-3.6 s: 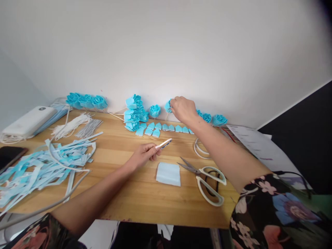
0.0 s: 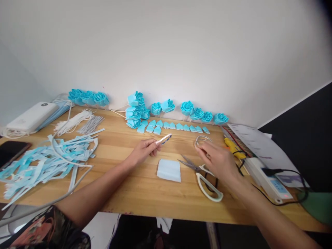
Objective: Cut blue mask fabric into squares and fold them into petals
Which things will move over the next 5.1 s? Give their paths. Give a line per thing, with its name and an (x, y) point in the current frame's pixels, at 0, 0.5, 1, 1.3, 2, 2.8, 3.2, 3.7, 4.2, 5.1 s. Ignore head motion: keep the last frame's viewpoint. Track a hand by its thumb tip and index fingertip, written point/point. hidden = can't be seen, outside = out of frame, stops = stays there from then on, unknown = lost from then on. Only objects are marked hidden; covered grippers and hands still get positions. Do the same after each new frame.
thin white tape roll: (163, 140) (165, 143) (171, 133) (166, 133) (169, 133) (176, 140) (177, 141) (178, 140) (177, 139) (174, 137)
white-handled scissors: (201, 174) (203, 175) (223, 162) (202, 149) (190, 156) (190, 156) (190, 157) (193, 155) (191, 159) (191, 160)
left hand: (161, 142)/(160, 150) (162, 141)/(162, 147) (167, 132)/(169, 139) (162, 131)/(165, 139) (164, 134)/(167, 142) (174, 145)/(176, 153) (175, 148)/(175, 157) (174, 149)/(179, 151) unknown
right hand: (197, 149)/(198, 152) (204, 181)/(199, 168) (219, 164)/(205, 151) (205, 145)/(184, 147) (190, 153)/(179, 158) (192, 156)/(176, 159) (191, 156)/(175, 159) (194, 153)/(177, 157) (195, 163)/(175, 161) (194, 160)/(174, 162)

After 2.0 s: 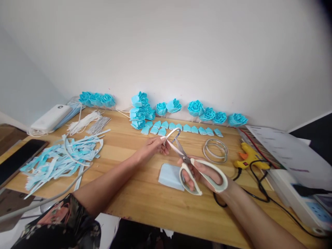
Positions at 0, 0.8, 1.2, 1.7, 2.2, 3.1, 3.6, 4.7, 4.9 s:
thin white tape roll: (172, 137) (179, 144) (180, 146) (181, 145) (180, 144) (176, 143) (180, 148) (183, 149) (175, 141)
white-handled scissors: (193, 166) (192, 167) (192, 167) (195, 165) (193, 170) (193, 171) (192, 170) (194, 170) (190, 180)
left hand: (167, 137)/(171, 146) (176, 150)/(179, 159) (177, 154)/(178, 164) (176, 155)/(183, 157) unknown
right hand: (194, 161)/(181, 165) (195, 166)/(178, 167) (195, 166)/(177, 166) (199, 162)/(179, 164) (199, 175)/(176, 168) (197, 171)/(176, 169) (197, 171)/(176, 170) (194, 174)/(174, 168) (191, 187)/(171, 176)

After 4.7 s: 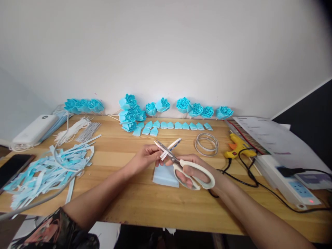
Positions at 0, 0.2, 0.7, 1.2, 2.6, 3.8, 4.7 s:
thin white tape roll: (173, 146) (165, 140) (161, 136) (163, 137) (170, 142) (165, 140) (167, 142)
white-handled scissors: (182, 166) (179, 176) (184, 165) (182, 165) (182, 166) (182, 173) (182, 166)
left hand: (166, 152)/(166, 158) (160, 143)/(162, 151) (152, 135)/(160, 147) (155, 140)/(164, 151) (163, 154)/(167, 159) (158, 142)/(159, 152) (158, 145)/(166, 156)
right hand: (183, 170)/(166, 166) (180, 183)/(163, 175) (193, 167)/(170, 164) (188, 167)/(168, 167) (187, 168)/(166, 166) (186, 186)/(163, 173) (188, 169)/(166, 166)

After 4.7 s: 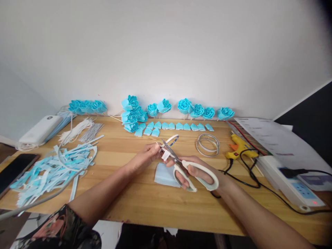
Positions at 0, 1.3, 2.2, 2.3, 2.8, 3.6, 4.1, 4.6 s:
white-handled scissors: (184, 166) (184, 167) (183, 166) (183, 166) (183, 166) (185, 164) (183, 166) (181, 173)
left hand: (159, 144)/(168, 156) (164, 150)/(165, 157) (155, 138)/(162, 151) (157, 141)/(164, 151) (162, 149)/(165, 157) (165, 149)/(167, 157) (162, 148)/(162, 156) (163, 146)/(165, 151)
right hand: (189, 168)/(168, 165) (183, 169)/(167, 165) (189, 169)/(168, 167) (188, 170)/(167, 167) (187, 169)/(168, 166) (186, 163)/(169, 163) (190, 171)/(166, 165) (175, 187)/(164, 169)

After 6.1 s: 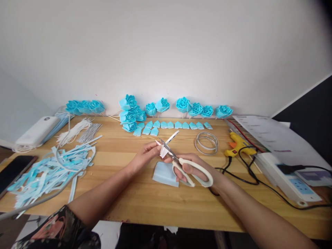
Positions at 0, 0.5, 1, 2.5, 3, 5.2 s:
thin white tape roll: (170, 140) (170, 139) (170, 141) (167, 137) (168, 137) (207, 144)
white-handled scissors: (182, 164) (182, 163) (182, 165) (182, 162) (184, 162) outside
left hand: (163, 146)/(166, 153) (162, 148)/(167, 154) (162, 147)/(166, 155) (160, 142)/(165, 154) (160, 145)/(165, 155) (207, 153)/(203, 156)
right hand: (184, 167)/(165, 163) (183, 163)/(166, 163) (182, 166)/(165, 165) (187, 162)/(168, 163) (187, 159)/(170, 164) outside/(313, 168)

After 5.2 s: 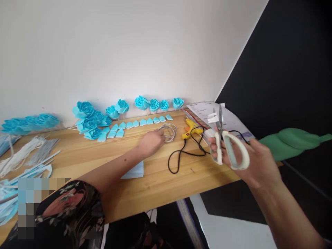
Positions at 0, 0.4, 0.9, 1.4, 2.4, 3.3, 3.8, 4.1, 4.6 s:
white-handled scissors: (223, 137) (219, 151) (173, 167) (142, 163) (142, 155) (131, 166) stops
light blue mask fabric square: (135, 170) (135, 170) (135, 170) (135, 170) (135, 170) (135, 170) (127, 166) (128, 150) (119, 142)
left hand: (165, 141)/(163, 144) (168, 133)/(166, 135) unknown
right hand: (243, 134)/(216, 131) (227, 150)/(209, 144) (169, 160)/(167, 158) (144, 156)/(152, 158) (150, 151)/(158, 153) (134, 162)/(135, 163) (133, 160)/(134, 161) (131, 149)/(129, 144) (135, 143)/(128, 139)

